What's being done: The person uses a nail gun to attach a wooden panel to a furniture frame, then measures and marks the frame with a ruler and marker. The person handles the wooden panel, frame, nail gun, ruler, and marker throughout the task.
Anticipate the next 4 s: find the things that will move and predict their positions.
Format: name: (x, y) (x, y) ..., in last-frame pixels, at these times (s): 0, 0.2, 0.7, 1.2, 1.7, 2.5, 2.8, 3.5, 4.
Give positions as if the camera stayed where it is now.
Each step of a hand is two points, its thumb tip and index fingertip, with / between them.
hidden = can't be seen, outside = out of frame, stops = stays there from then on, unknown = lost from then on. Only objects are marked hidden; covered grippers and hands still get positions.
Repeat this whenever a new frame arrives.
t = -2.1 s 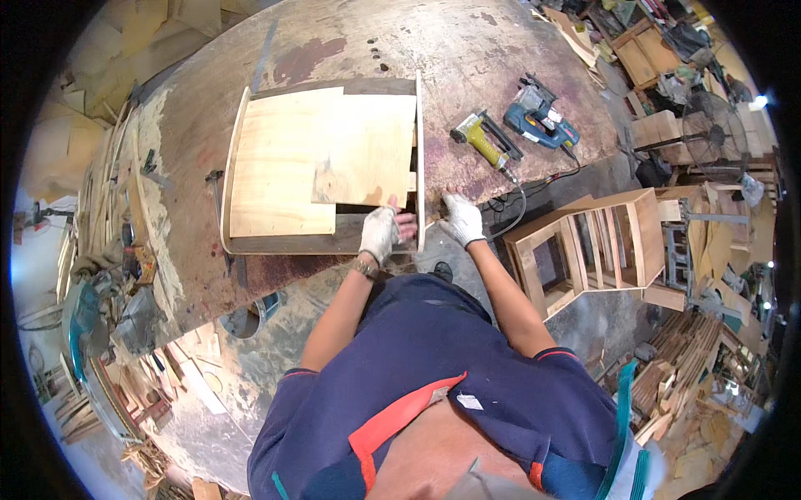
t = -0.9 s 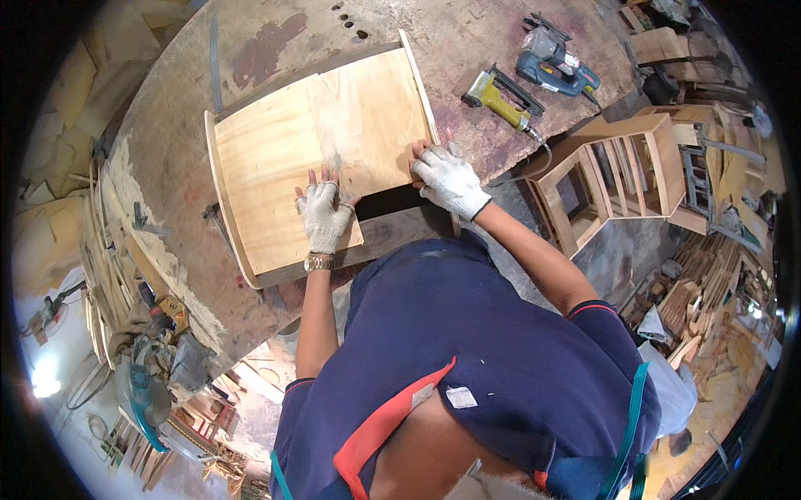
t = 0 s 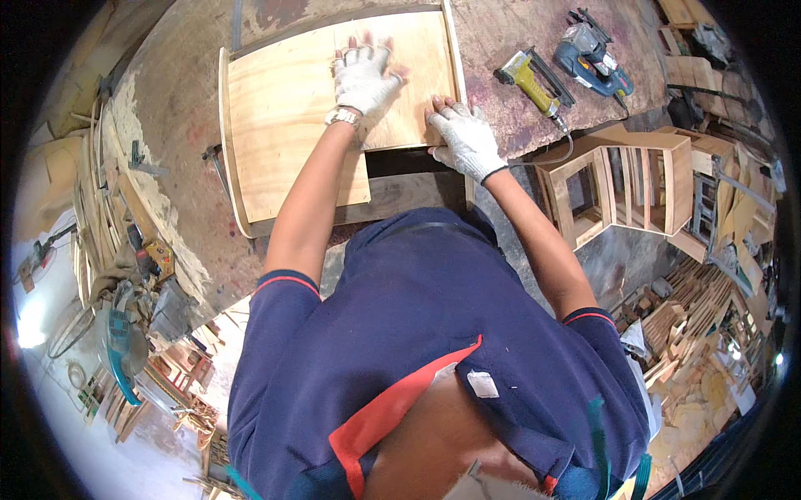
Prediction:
square plywood panel: (403, 80) (406, 79) (409, 73) (391, 75) (385, 77) stops
yellow nail gun: (533, 81) (533, 81) (528, 76) (505, 26) (458, 19) (452, 53) (466, 116) (471, 37) (457, 16)
left hand: (405, 71)/(388, 37) (411, 78)/(395, 40) (414, 83)/(397, 42) (417, 81)/(398, 42) (422, 81)/(404, 42) (409, 67)/(400, 49) (413, 71)/(404, 45) (436, 72)/(421, 39) (442, 74)/(428, 45)
right hand: (435, 148)/(430, 113) (429, 142)/(432, 116) (522, 95)/(535, 67) (490, 25)/(495, 20) (442, 11)/(446, 8) (441, 54)/(446, 44) (455, 104)/(461, 98) (457, 25)/(463, 26) (444, 10)/(447, 13)

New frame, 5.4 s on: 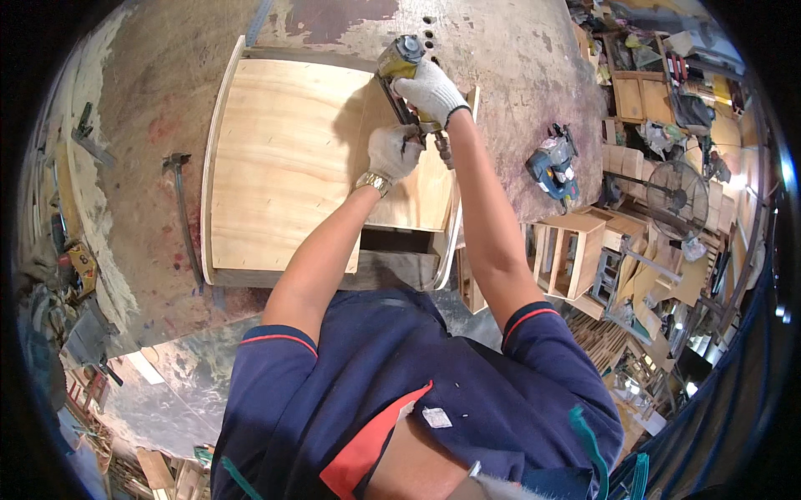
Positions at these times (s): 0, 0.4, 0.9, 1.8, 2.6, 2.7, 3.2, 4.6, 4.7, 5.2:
yellow nail gun: (407, 82) (403, 112) (400, 139) (486, 185) (424, 162) (411, 157) (474, 129) (473, 128) (473, 151) (460, 235)
left hand: (416, 143)/(414, 137) (387, 195)/(388, 190) (383, 189)/(384, 185) (403, 196)/(404, 173) (391, 215)/(388, 195) (385, 220)/(382, 199) (382, 216)/(374, 185) (379, 218)/(375, 193) (375, 215)/(372, 193) (350, 224)/(349, 204)
right hand: (396, 86)/(398, 82) (394, 114)/(397, 110) (393, 140)/(394, 134) (479, 174)/(478, 174) (412, 164)/(416, 148) (393, 163)/(395, 153) (466, 118)/(465, 116) (468, 119)/(465, 121) (470, 143)/(468, 142) (452, 228)/(452, 222)

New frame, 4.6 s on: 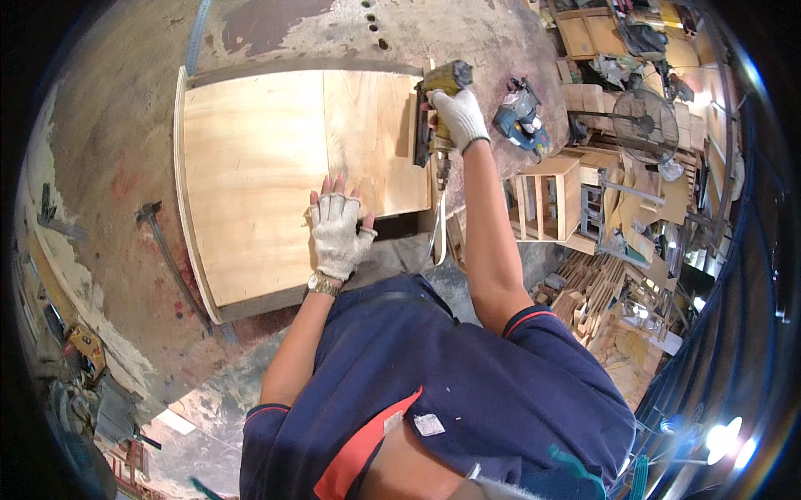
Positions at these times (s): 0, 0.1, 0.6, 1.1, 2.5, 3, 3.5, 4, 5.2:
yellow nail gun: (438, 104) (444, 126) (448, 210) (356, 205) (386, 209) (484, 195) (465, 150) (469, 159) (469, 159)
left hand: (366, 213)/(356, 189) (360, 211)/(352, 190) (338, 226)/(332, 207) (301, 226)/(290, 221) (305, 222)/(296, 212) (279, 270)/(288, 258) (357, 346)/(356, 338) (368, 364)/(363, 357) (367, 348)/(369, 351)
right hand: (431, 95)/(428, 97) (438, 118)/(435, 118) (439, 206)/(437, 199) (356, 218)/(358, 191) (381, 220)/(375, 202) (470, 186)/(469, 179) (452, 165)/(455, 138) (404, 272)/(402, 271) (299, 231)/(301, 228)

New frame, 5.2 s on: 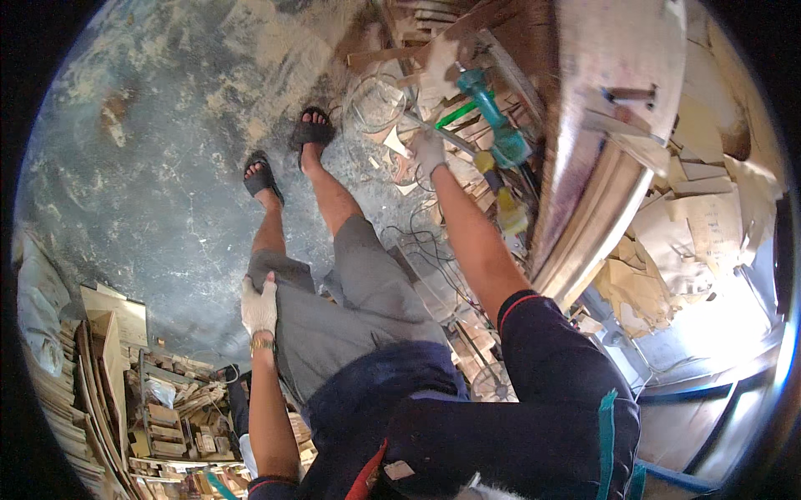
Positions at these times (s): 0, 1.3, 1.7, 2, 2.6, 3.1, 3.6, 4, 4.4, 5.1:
yellow nail gun: (538, 298) (538, 298) (538, 298) (538, 298) (539, 295) (529, 283) (531, 351) (540, 344) (533, 332) (532, 325)
narrow plywood strip: hidden (340, 220) (569, 385) (604, 325) (577, 270) (604, 300) (603, 301) (605, 300) (609, 292) (610, 292)
left hand: (270, 275)/(245, 275) (245, 237)/(237, 221) (465, 276)/(461, 239) (573, 252)/(573, 237) (549, 234)/(549, 213) (535, 262)/(561, 248) (530, 271)/(552, 257) (530, 275)/(550, 260) (531, 277)/(547, 265) (532, 277)/(548, 268)
right hand: (412, 135)/(410, 137) (349, 217)/(335, 220) (499, 298)/(495, 283) (527, 311)/(526, 298) (524, 301)/(523, 302) (521, 290)/(528, 290) (531, 345)/(521, 346) (539, 338)/(533, 336) (531, 324)/(529, 322) (529, 321)/(527, 318)

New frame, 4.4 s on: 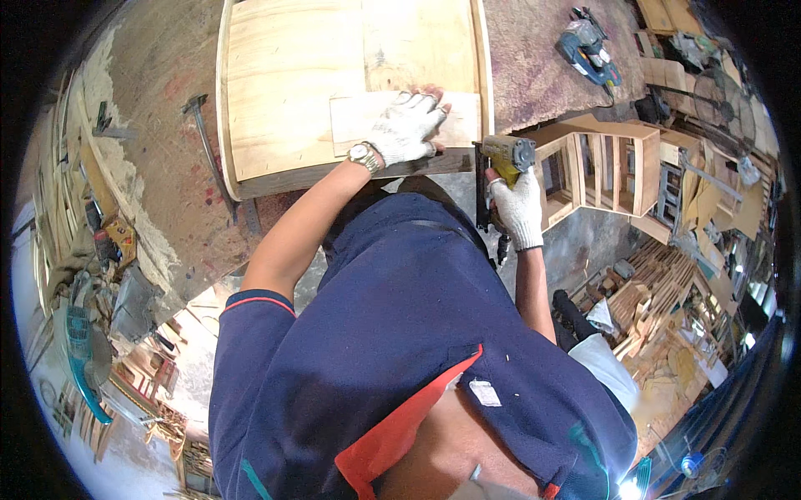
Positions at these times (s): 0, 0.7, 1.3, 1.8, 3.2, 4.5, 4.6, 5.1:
yellow nail gun: (503, 170) (497, 164) (432, 149) (378, 148) (483, 114) (362, 107) (342, 124) (236, 233)
left hand: (441, 145)/(446, 102) (440, 144)/(447, 104) (401, 72)/(422, 62) (282, 61)/(327, 44) (391, 116)/(395, 92) (265, 91)/(296, 65) (271, 128)/(285, 109) (231, 247)/(237, 227)
right hand: (490, 170)/(502, 156) (488, 168)/(501, 152) (429, 169)/(437, 142) (384, 168)/(385, 133) (480, 112)/(483, 91) (362, 123)/(355, 86) (345, 142)/(336, 104) (280, 258)/(249, 213)

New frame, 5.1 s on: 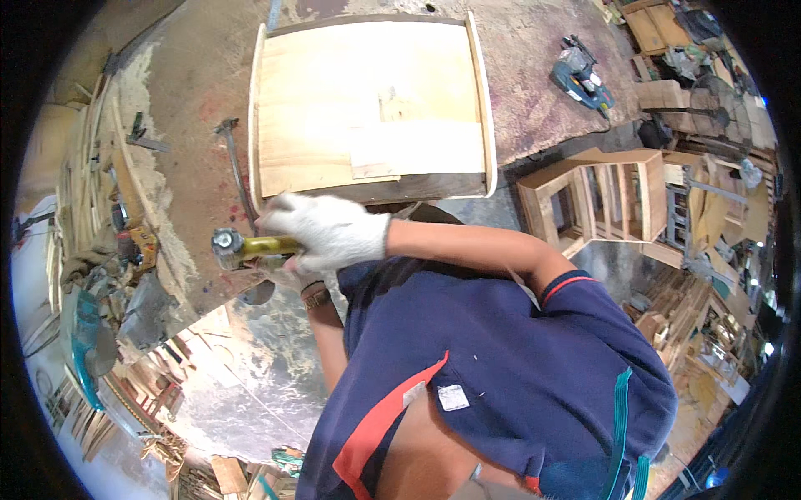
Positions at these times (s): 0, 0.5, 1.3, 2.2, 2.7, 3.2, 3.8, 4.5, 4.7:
yellow nail gun: (254, 247) (211, 262) stops
blue marker: hidden hidden hidden (372, 167) (382, 192) (354, 76) (342, 75) (365, 72) (367, 68)
blue marker cap: hidden hidden hidden (351, 164) (223, 223) (297, 136) stops
left hand: (248, 265)/(256, 250) (196, 275)/(211, 273) (309, 219)/(297, 223) (350, 158)/(369, 160) (232, 203)/(237, 192) (299, 141)/(288, 140) (300, 142)/(288, 140) stops
right hand: (294, 265)/(267, 222) (669, 22)/(679, 14) (660, 22)/(662, 17) (373, 166)/(379, 179) (393, 181)/(386, 178) (338, 77)/(336, 85) (333, 74)/(325, 82) (353, 73)/(347, 80) (355, 70)/(350, 77)

